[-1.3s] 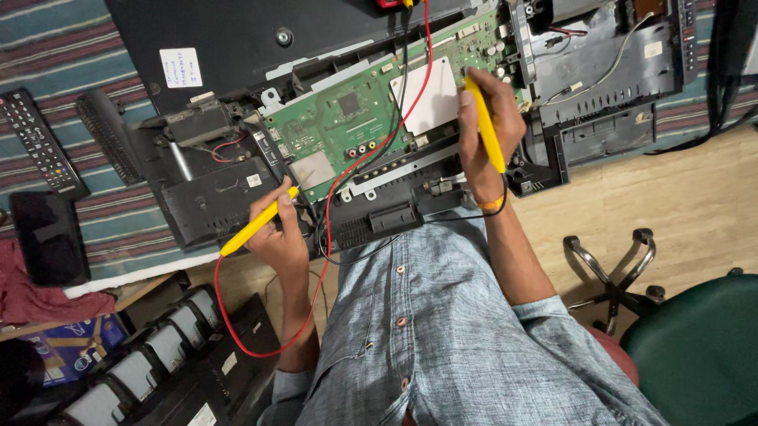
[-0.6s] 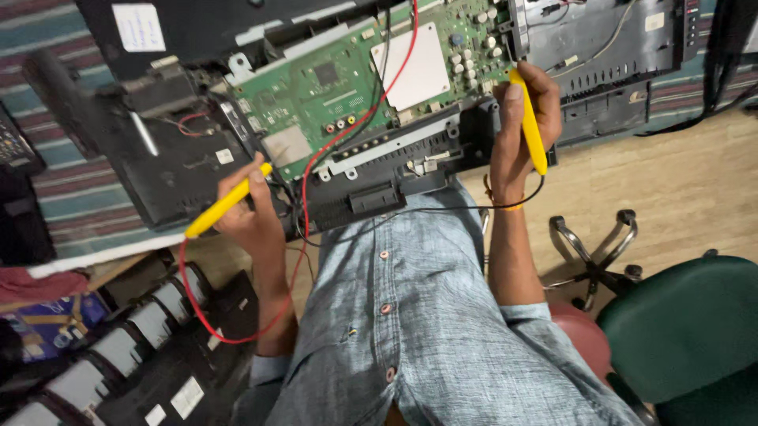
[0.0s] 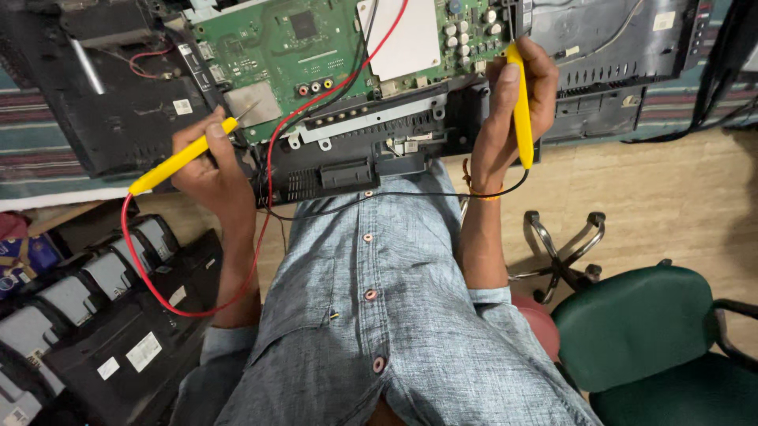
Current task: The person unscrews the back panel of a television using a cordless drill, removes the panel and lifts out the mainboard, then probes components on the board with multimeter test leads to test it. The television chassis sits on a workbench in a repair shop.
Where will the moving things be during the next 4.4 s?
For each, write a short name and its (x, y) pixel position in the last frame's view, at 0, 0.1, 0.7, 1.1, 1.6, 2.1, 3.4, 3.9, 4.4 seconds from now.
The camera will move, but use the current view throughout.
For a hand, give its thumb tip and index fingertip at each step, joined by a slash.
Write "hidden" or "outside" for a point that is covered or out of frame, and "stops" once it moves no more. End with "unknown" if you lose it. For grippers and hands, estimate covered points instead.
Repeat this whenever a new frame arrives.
yellow test probe with black lead: (521, 106) (522, 106) (548, 90) outside outside outside outside outside outside
right hand: (515, 72)/(523, 47) (516, 70)/(524, 46) (530, 54)/(549, 26) outside outside outside outside outside outside

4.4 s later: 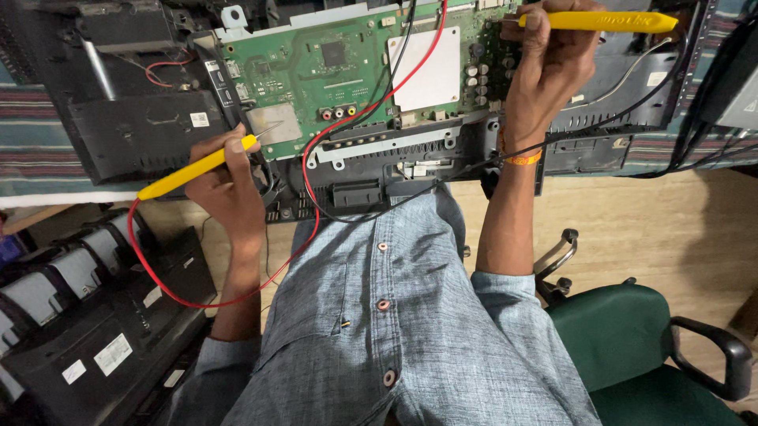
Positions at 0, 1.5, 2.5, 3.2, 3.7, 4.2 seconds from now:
yellow test probe with red lead: (198, 168) (194, 165) (214, 158) (394, 119) (374, 113) (326, 101)
yellow test probe with black lead: (597, 21) (597, 17) (596, 13) (602, 30) (559, 111) (564, 111)
left hand: (232, 142)/(236, 137) (228, 140)/(233, 133) (248, 131)/(245, 127) (421, 116)/(415, 93) (402, 107)/(395, 85) (355, 90)/(353, 66)
right hand: (541, 12)/(548, 8) (541, 8)/(550, 3) (543, 4)/(551, 3) (555, 15)/(559, 11) (524, 92)/(524, 82) (531, 91)/(529, 85)

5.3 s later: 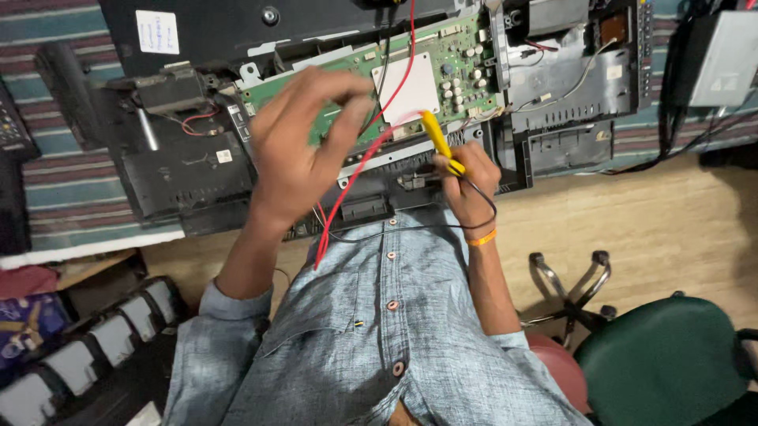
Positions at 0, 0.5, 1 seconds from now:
yellow test probe with red lead: (437, 136) (384, 126) (384, 127)
yellow test probe with black lead: (455, 167) (414, 163) (414, 161)
left hand: (371, 123)/(367, 106) (514, 332)/(565, 362) (541, 395)/(549, 379)
right hand: (435, 156)/(446, 159) (404, 163)/(416, 160) (401, 162)/(414, 160)

